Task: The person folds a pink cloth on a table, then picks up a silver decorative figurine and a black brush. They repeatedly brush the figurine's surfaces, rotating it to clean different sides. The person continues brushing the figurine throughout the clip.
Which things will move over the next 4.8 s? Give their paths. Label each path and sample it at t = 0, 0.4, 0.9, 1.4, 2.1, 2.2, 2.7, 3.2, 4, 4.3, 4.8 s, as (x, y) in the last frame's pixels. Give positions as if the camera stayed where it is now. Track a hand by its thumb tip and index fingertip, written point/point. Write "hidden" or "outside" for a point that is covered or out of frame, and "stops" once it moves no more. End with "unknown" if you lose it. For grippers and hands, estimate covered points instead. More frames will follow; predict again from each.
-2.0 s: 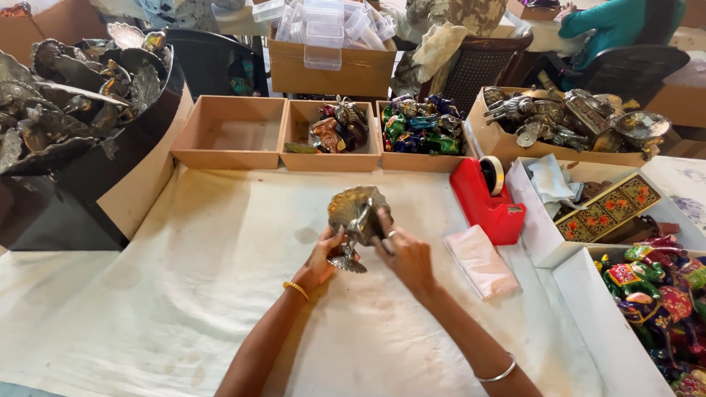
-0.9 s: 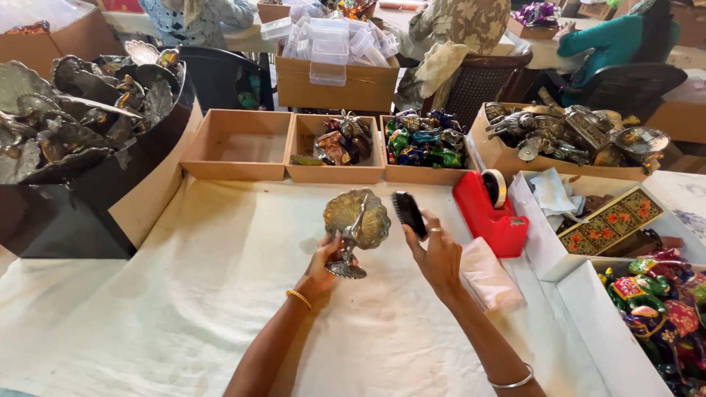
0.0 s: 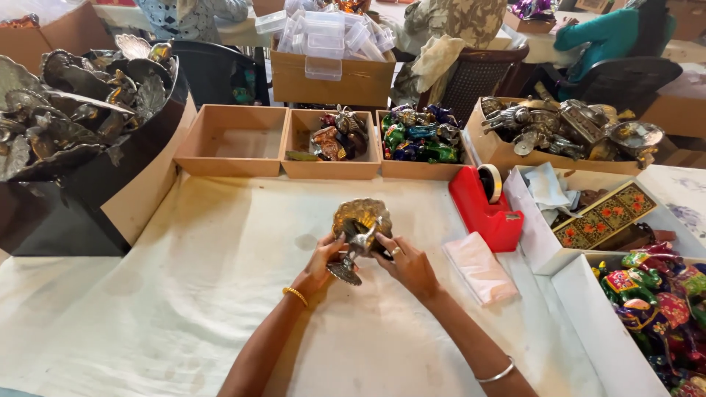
silver peacock figurine: (357, 235) (356, 234) (362, 241) (370, 238) (365, 246) stops
black brush: (377, 247) (392, 241) (394, 223) (394, 230) (402, 239) (395, 242) (392, 244) (383, 235) (383, 233) (378, 233) (379, 242)
left hand: (345, 234)/(357, 231) (342, 232)/(354, 230) (348, 237)/(358, 239) (370, 271)/(344, 240) (367, 257)/(332, 223) (363, 260)/(327, 226) (351, 256)/(321, 218) (341, 244)/(327, 213) (335, 240)/(327, 212) stops
right hand: (380, 252)/(386, 236) (387, 246)/(391, 228) (389, 238)/(403, 225) (392, 242)/(404, 231) (402, 253)/(405, 235) (398, 254)/(400, 236) (391, 253)/(400, 239) (385, 253)/(392, 235) (383, 248)/(389, 229) (381, 249)/(386, 229) (381, 253)/(385, 235)

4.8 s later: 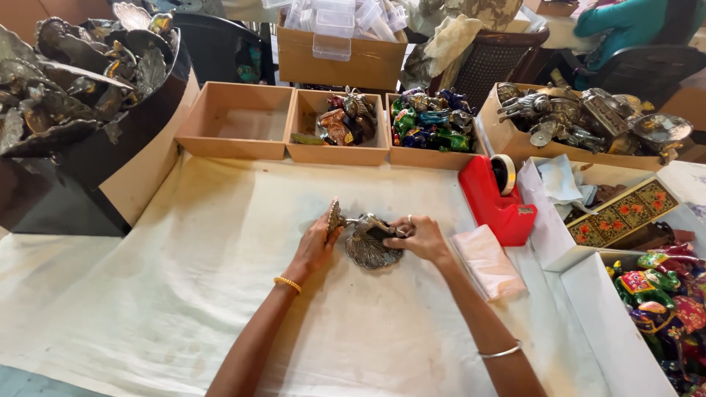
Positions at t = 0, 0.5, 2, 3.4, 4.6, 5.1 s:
black brush: (386, 232) (394, 235) (388, 236) (402, 232) (398, 242) (395, 245)
left hand: (342, 228)/(334, 197) (343, 228)/(332, 190) (345, 245)/(339, 195) (354, 252)/(343, 209) stops
right hand: (388, 243)/(392, 224) (400, 246)/(404, 230) (390, 247)/(399, 230) (401, 245)/(410, 232) (401, 256)/(410, 242) (401, 264)/(405, 247)

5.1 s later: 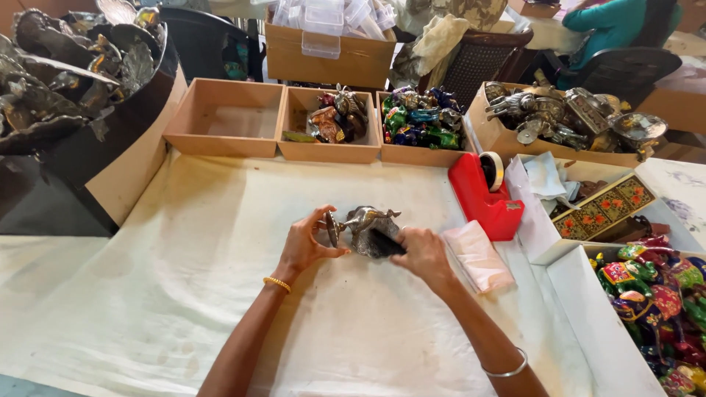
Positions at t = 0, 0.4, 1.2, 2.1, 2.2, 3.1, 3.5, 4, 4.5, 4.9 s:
black brush: (386, 243) (382, 249) (403, 239) (399, 236) (395, 242) (394, 215) (383, 221) (393, 209) (385, 211) (379, 230)
right hand: (393, 261)/(396, 244) (393, 265)/(398, 247) (413, 257)/(413, 239) (404, 254)/(405, 236) (405, 254)/(407, 238) (392, 230)/(401, 210) (389, 231)/(395, 211) (392, 225)/(400, 195) (395, 225)/(394, 205) (404, 233)/(378, 215)

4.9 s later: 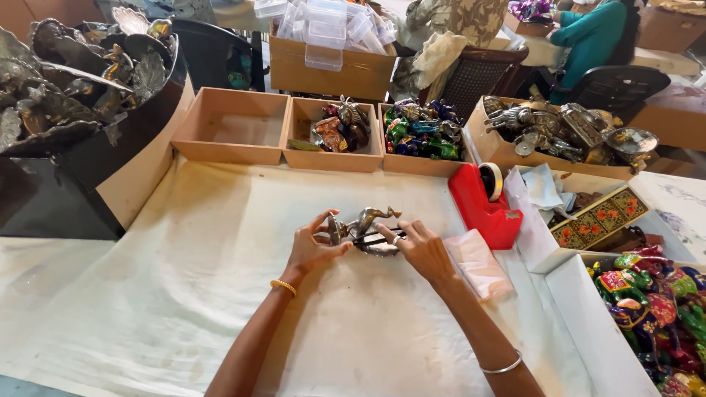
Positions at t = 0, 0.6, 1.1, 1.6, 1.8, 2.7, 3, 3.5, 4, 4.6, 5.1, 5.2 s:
silver peacock figurine: (365, 229) (364, 231) (370, 231) (367, 230) (370, 234) (364, 215) (364, 213) (368, 213) (370, 216) (372, 213) (382, 223) (383, 229)
black brush: (379, 237) (379, 237) (389, 215) (381, 222) (396, 217) (379, 231) (384, 227) (390, 232) (386, 234) (381, 234) (373, 233) (373, 236)
left hand: (348, 243)/(337, 212) (350, 245)/(338, 210) (352, 246)/(340, 211) (351, 246)/(340, 212) (351, 247)/(339, 212) (353, 254)/(350, 217) (348, 248)/(364, 225) (344, 242)/(358, 221) (343, 240)/(362, 224) (344, 242)/(358, 220) (367, 263)/(356, 207) (371, 272)/(352, 205)
right hand: (405, 240)/(379, 222) (394, 239)/(385, 218) (393, 234)/(398, 206) (388, 237)/(396, 208) (396, 231)/(408, 204) (381, 242)/(390, 213) (389, 240)/(398, 213) (395, 243)/(391, 213) (392, 248)/(386, 216) (383, 249)/(387, 219) (375, 249)/(384, 224) (375, 251)/(385, 237)

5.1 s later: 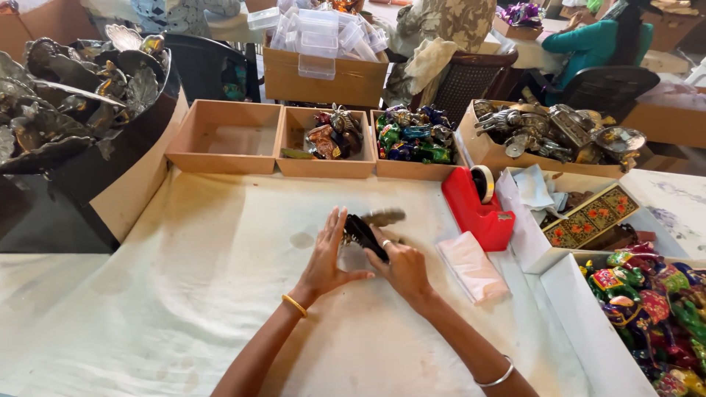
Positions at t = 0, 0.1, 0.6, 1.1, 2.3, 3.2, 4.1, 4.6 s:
black brush: (365, 237) (366, 241) (365, 241) (363, 242) (373, 236) (398, 223) (383, 229) (411, 212)
left hand: (360, 267)/(347, 212) (364, 276)/(344, 211) (355, 270)/(347, 217) (360, 261)/(345, 222) (352, 250)/(335, 222) (356, 250)/(348, 242) (358, 248)/(346, 241) (373, 253)/(356, 241)
right hand: (368, 253)/(376, 229) (368, 255)/(378, 241) (366, 256)/(377, 230) (366, 258)/(374, 235) (375, 248)/(385, 233) (397, 235)/(406, 211) (388, 239)/(396, 217) (411, 221)/(413, 214)

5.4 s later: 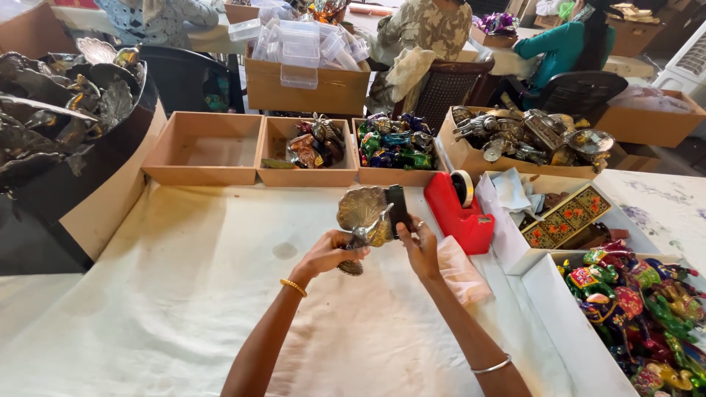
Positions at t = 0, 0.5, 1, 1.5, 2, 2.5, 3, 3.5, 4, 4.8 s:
silver peacock figurine: (362, 224) (363, 220) (369, 243) (342, 206) (347, 203) (354, 213) (349, 216) (347, 216) (350, 218) (354, 218)
black brush: (398, 211) (407, 207) (403, 210) (387, 222) (400, 217) (384, 236) (376, 232) (370, 233) (392, 220) (395, 219)
left hand: (366, 253)/(365, 253) (360, 239)/(357, 254) (356, 255)/(348, 270) (334, 217)/(339, 233) (353, 225)/(355, 241) (367, 241)/(361, 244) (360, 245)/(348, 250) (350, 239)/(344, 239) (347, 240)/(337, 241) (364, 246)/(350, 247)
right hand: (399, 225)/(401, 214) (407, 222)/(414, 200) (407, 225)/(409, 205) (393, 232)/(397, 210) (401, 228)/(410, 207) (385, 245)/(390, 221) (385, 244)/(387, 218) (381, 247)/(386, 220) (395, 235)/(401, 210) (402, 225)/(397, 220)

